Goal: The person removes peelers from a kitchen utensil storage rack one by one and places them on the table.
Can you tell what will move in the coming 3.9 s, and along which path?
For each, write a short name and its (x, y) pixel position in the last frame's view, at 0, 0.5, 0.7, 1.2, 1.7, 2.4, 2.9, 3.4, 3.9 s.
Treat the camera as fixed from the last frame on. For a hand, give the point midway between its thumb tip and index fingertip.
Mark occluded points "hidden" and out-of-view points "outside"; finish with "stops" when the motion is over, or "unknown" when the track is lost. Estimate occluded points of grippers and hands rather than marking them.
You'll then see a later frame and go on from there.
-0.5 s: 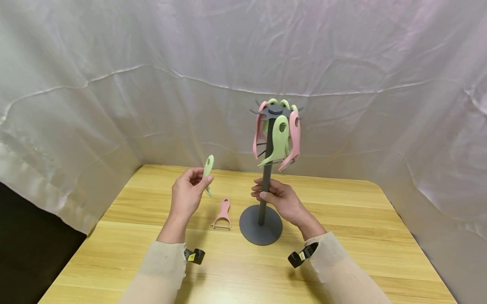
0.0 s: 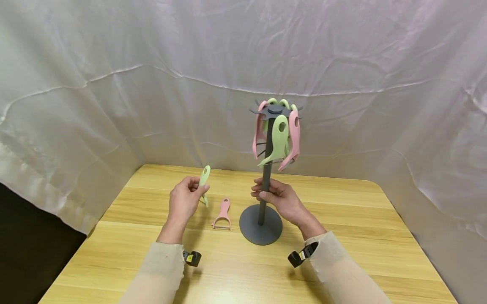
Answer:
green peeler: (203, 183) (201, 191) (201, 195) (202, 202) (204, 204) (205, 207) stops
left hand: (206, 183) (203, 192) (203, 196) (203, 202) (206, 206) (207, 208) stops

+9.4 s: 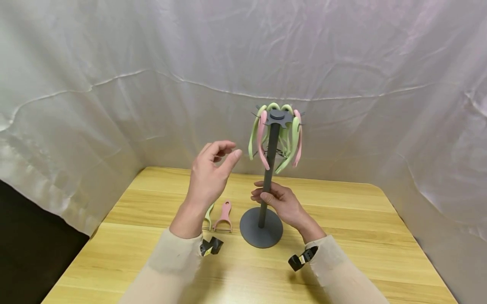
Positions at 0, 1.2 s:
left hand: (240, 149) (262, 135)

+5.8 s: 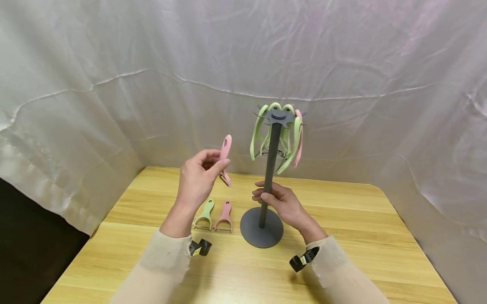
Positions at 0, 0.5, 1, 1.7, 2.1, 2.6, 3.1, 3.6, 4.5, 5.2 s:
pink peeler: (224, 159) (217, 170) (209, 181) (199, 191) (192, 199) (187, 204) (187, 207) (188, 208) stops
left hand: (228, 158) (220, 169) (212, 178) (201, 192) (195, 199) (190, 203) (189, 207) stops

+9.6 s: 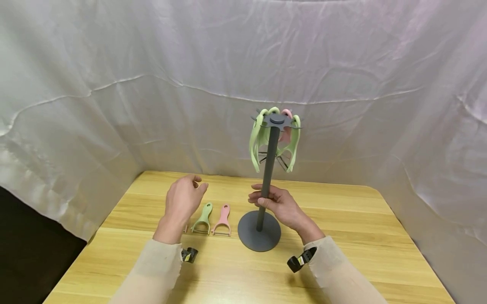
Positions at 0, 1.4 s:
left hand: (205, 182) (244, 144)

